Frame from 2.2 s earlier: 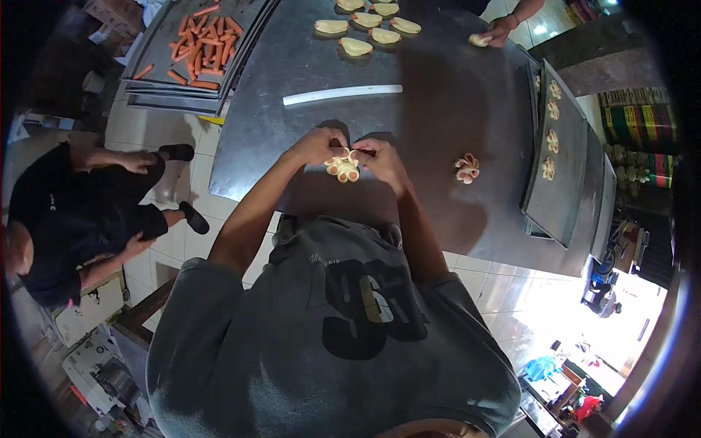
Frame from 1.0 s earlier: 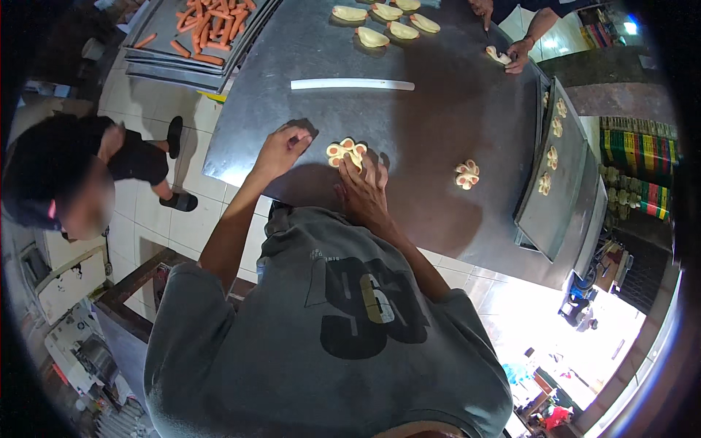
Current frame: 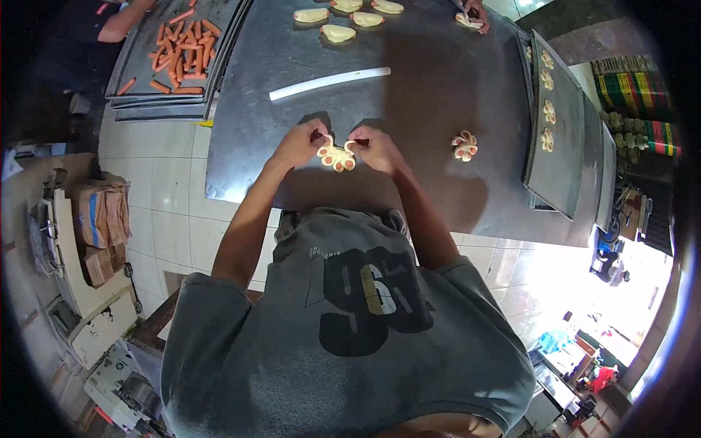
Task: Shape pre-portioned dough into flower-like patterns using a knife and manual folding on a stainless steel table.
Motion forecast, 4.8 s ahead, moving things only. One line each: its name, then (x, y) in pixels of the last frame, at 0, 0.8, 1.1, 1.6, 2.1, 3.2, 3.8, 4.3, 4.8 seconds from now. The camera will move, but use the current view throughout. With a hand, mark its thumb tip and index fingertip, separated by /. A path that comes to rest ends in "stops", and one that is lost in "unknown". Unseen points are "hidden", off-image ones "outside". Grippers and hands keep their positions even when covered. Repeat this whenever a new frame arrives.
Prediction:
left hand: (325, 141)/(324, 140) (322, 150)/(325, 130) (319, 161)/(313, 149) (321, 150)/(317, 136) (331, 161)/(323, 162) (326, 162)/(325, 150) (321, 146)/(316, 144) (317, 154)/(315, 145) (314, 152)/(314, 141)
right hand: (350, 145)/(349, 138) (354, 157)/(346, 142) (355, 166)/(353, 146) (349, 173)/(357, 138) (351, 172)/(351, 144) (340, 177)/(344, 144) (332, 174)/(340, 144) (358, 138)/(350, 129) (324, 163)/(323, 147)

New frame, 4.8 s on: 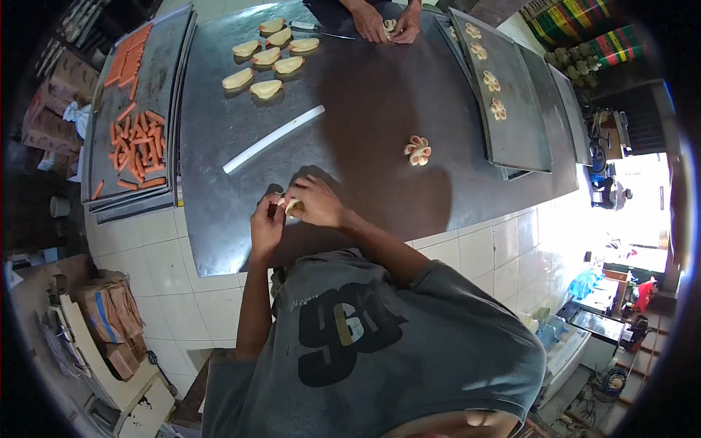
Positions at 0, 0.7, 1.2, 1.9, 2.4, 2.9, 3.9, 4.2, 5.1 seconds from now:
flower-shaped dough with sausage slices: (290, 205) (293, 200) (304, 202) (307, 200) (306, 200) (307, 200) (295, 204) (302, 200) (310, 198)
left hand: (281, 205)/(278, 195) (284, 187)/(282, 180) (283, 187)/(280, 188) (284, 182)/(279, 179) (288, 207)/(287, 200) (288, 187)/(283, 181) (285, 189)/(285, 182) (287, 189)/(288, 183) (293, 186)/(294, 181)
right hand: (293, 213)/(287, 199) (300, 216)/(295, 209) (314, 191)/(312, 186) (296, 189)/(295, 180) (295, 186)/(290, 181) (292, 183)/(289, 179) (297, 211)/(290, 203) (298, 191)/(296, 183) (307, 178)/(304, 170)

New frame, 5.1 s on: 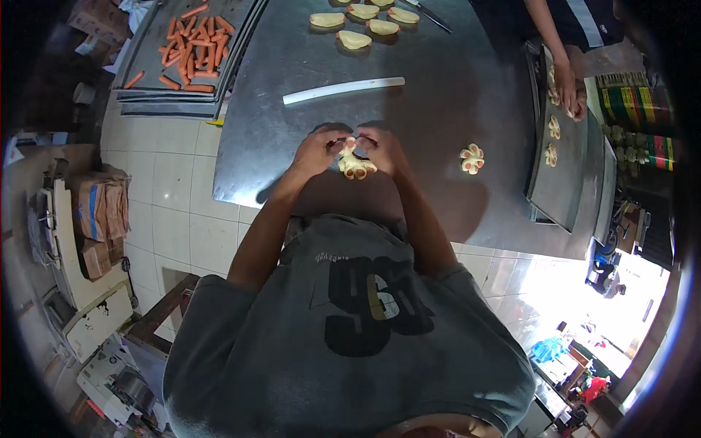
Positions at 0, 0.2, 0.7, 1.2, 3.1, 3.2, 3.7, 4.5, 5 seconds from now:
left hand: (342, 144)/(344, 139) (341, 145)/(346, 139) (339, 166)/(328, 159) (334, 156)/(328, 148) (330, 164)/(325, 165) (330, 165)/(325, 166) (330, 165)/(325, 166) (347, 148)/(345, 137) (344, 170)/(347, 160)
right hand: (359, 142)/(357, 133) (380, 142)/(378, 136) (372, 170)/(376, 158) (370, 168)/(372, 158) (370, 163)/(372, 153) (370, 162)/(371, 153) (370, 161)/(372, 153) (369, 165)/(371, 156) (365, 163)/(366, 154)

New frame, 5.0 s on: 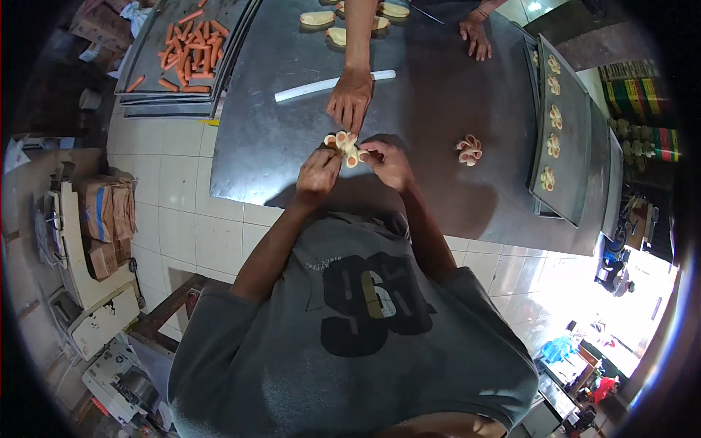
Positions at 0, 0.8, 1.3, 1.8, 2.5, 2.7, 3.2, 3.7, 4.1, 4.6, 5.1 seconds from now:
right hand: (361, 157)/(362, 148) (364, 158)/(360, 142) (364, 156)/(364, 144) (365, 148)/(362, 145) (362, 151)/(361, 148) (362, 151)/(360, 148) (360, 152)/(361, 149) (361, 151)/(361, 148) (361, 149)/(360, 146) (360, 147)/(356, 135) (366, 150)/(365, 133)

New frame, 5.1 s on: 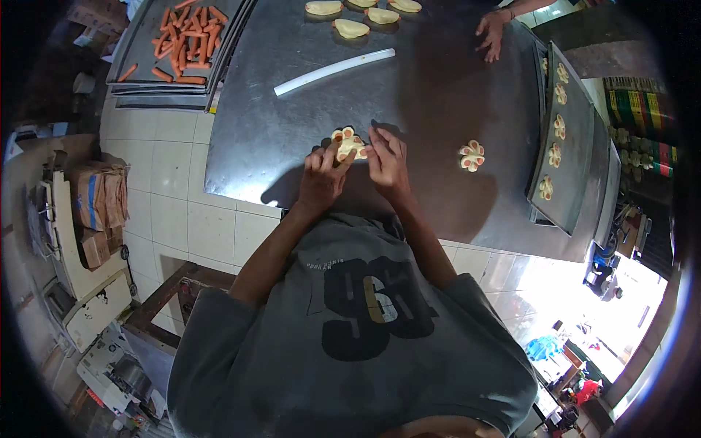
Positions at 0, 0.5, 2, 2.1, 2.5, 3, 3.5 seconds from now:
flower-shaped dough with sausage slices: (348, 145) (348, 147) (347, 146) (347, 146) (348, 151) (338, 157) (388, 174)
left hand: (343, 170)/(355, 152) (307, 171)/(306, 157) (329, 128)/(333, 118) (331, 129)/(335, 119) (344, 140)/(345, 128) (339, 159)/(343, 149) (394, 169)/(393, 163)
right hand: (368, 151)/(368, 133) (353, 168)/(357, 144) (367, 153)/(372, 146) (369, 153)/(374, 144) (360, 154)/(366, 146) (347, 160)/(348, 155) (408, 180)/(400, 168)

